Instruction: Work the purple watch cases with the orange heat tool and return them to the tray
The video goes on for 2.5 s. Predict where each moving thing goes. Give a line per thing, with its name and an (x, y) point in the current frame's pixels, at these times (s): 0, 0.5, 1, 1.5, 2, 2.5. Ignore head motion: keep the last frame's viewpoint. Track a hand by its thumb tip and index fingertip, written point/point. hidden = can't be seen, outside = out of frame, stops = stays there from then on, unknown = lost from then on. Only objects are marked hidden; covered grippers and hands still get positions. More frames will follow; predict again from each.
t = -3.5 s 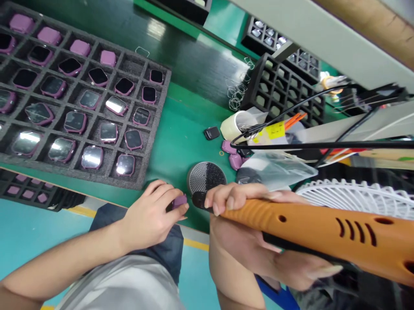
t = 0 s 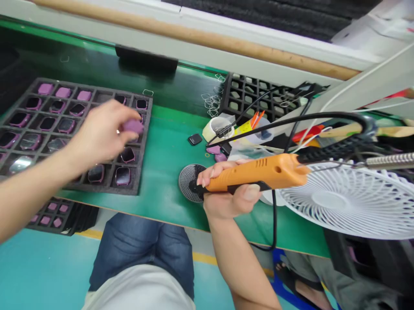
orange electric tool: (252, 174) (246, 174) (255, 186) (233, 190) (223, 189) (217, 194)
right hand: (255, 186)/(238, 163) (246, 186)/(232, 163) (267, 208)/(234, 172) (247, 216)/(214, 177) (231, 215)/(205, 177) (230, 226)/(198, 180)

